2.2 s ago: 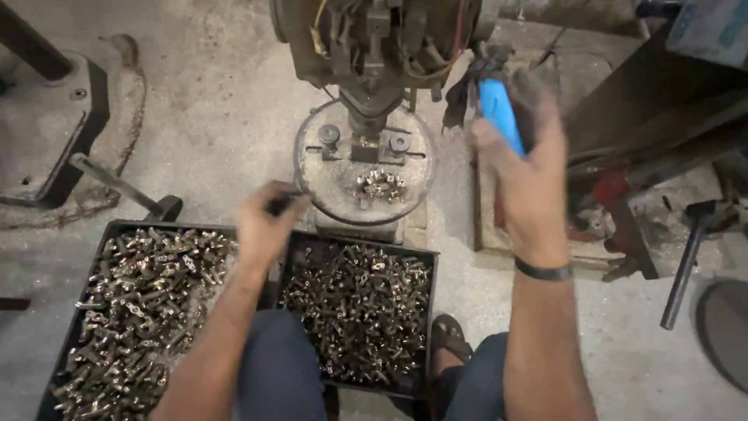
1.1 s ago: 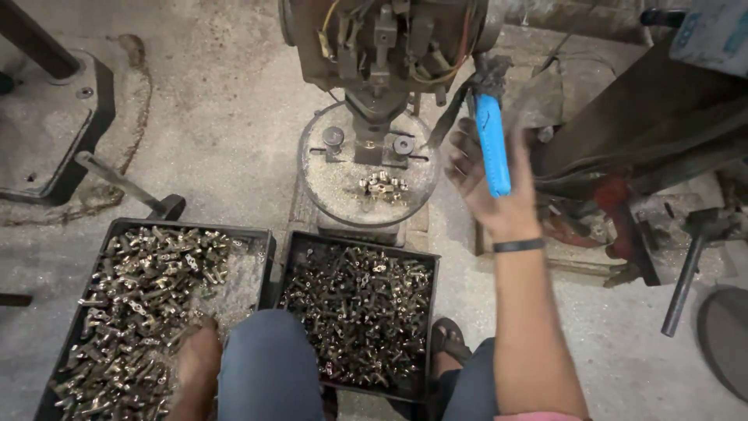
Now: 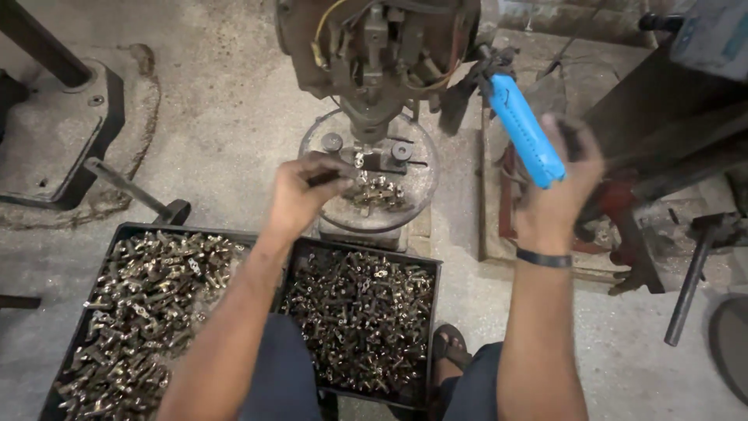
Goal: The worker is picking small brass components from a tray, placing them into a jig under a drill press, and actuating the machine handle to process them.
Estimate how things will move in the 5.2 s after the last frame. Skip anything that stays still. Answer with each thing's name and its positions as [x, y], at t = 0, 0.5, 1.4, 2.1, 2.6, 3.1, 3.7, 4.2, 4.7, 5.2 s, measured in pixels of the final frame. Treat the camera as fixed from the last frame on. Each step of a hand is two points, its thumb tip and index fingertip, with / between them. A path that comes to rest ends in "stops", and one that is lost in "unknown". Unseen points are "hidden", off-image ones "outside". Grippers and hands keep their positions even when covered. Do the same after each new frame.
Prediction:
blue press lever handle: [526, 131] [491, 133] [561, 85] [561, 85] [561, 85] [561, 85] [477, 131] [528, 129] stops
handful of brass parts: [378, 192] [378, 192] [378, 192] [362, 225] hidden hidden hidden hidden hidden hidden
small brass component: [360, 164] [375, 146] [368, 153] hidden hidden hidden hidden hidden hidden hidden
small brass component: hidden hidden hidden hidden [224, 252] [361, 151] [365, 152] [365, 152] [357, 247] [419, 375]
left hand: [347, 181]/[349, 169] [288, 195]/[273, 192] [202, 344]/[184, 337] [230, 352]/[227, 330] [228, 266]/[219, 254] [357, 163]/[341, 157] [139, 328]/[95, 328] [109, 378]/[103, 383] [130, 383]/[125, 389] [222, 372]/[211, 366]
right hand: [546, 125]/[548, 118] [465, 154]/[476, 128] [377, 165]/[385, 155] [352, 237]/[356, 204] [447, 168]/[448, 155] [637, 111]/[652, 94] [452, 139]/[495, 111] [387, 171]/[392, 150] [382, 254]/[386, 248] [481, 384]/[475, 343]

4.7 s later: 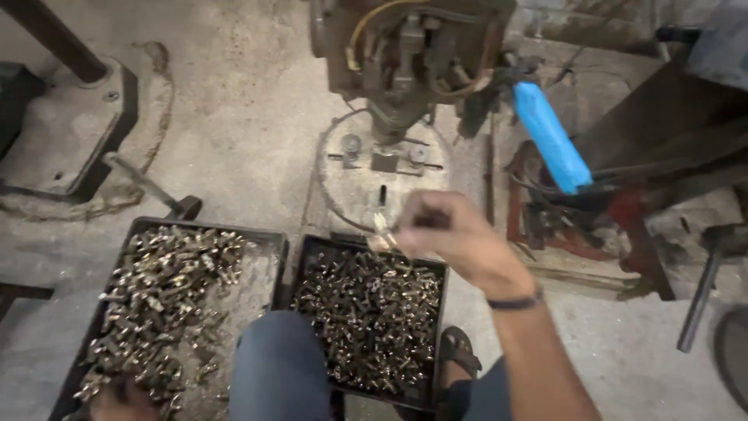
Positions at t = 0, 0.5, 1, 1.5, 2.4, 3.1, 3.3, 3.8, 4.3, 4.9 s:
black tray of brass parts and shavings: [182, 319] [182, 319] [182, 319] [182, 319] [175, 285] [201, 296] [186, 278] [179, 288] [209, 270] [197, 295]
small brass component: [383, 235] [461, 351] [424, 335] hidden hidden hidden hidden hidden hidden hidden
left hand: [141, 375]/[136, 380] [231, 365]/[220, 359] [234, 369]/[219, 358] [213, 319]/[205, 305] [261, 366]/[245, 349] [302, 347]/[301, 346] [310, 309]/[302, 300] [186, 361]/[157, 362] [203, 359]/[207, 358] [252, 365]/[256, 375]
right hand: [404, 244]/[407, 238] [514, 363]/[504, 326] [462, 307]/[448, 283] [481, 181]/[482, 176] [486, 163]/[487, 158] [433, 246]/[433, 243] [436, 240]/[438, 241] [264, 345]/[270, 326] [266, 339]/[268, 340] [277, 316]/[281, 314]

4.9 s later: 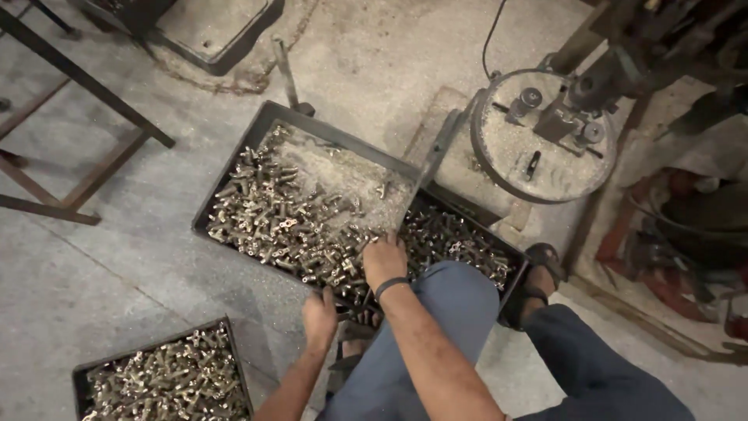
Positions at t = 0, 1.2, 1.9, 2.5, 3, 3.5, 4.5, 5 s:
blue press lever handle: outside outside outside outside outside outside outside [734, 139]
small brass component: hidden hidden hidden [326, 235] [483, 170] [577, 135] [590, 118] [590, 118]
left hand: [328, 288]/[326, 299] [373, 239]/[361, 235] [356, 219]/[331, 206] [329, 243]/[323, 233] [476, 185]/[468, 166] [566, 153]/[559, 136] [469, 154]/[457, 144] [361, 283]/[365, 272]
right hand: [373, 253]/[374, 252] outside [740, 225]/[740, 217] [731, 224]/[735, 219] [687, 208]/[684, 203] [732, 206]/[727, 202] outside [701, 138]/outside

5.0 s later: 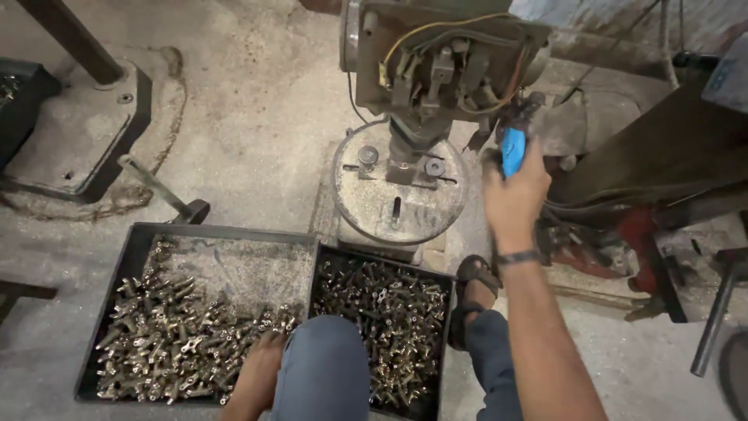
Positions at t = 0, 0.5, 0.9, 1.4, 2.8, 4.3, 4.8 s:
blue press lever handle: [513, 152] [574, 156] [574, 156] [559, 150] [623, 139] stops
small brass component: [402, 165] [408, 163] [404, 202] stops
small brass component: hidden [259, 322] [348, 208] [411, 180] [411, 180] hidden hidden
small brass component: hidden hidden hidden hidden [335, 216] [408, 163] [409, 194]
left hand: [284, 359]/[287, 345] [253, 322]/[255, 310] [342, 218]/[341, 205] [384, 184]/[363, 178] [329, 238]/[326, 224] [275, 359]/[276, 343] [246, 254]/[252, 248]
right hand: [497, 154]/[527, 135] [412, 179]/[418, 164] [440, 194]/[444, 182] [520, 157]/[564, 122] [442, 184]/[446, 175] [414, 175]/[424, 166] [424, 212]/[427, 201]

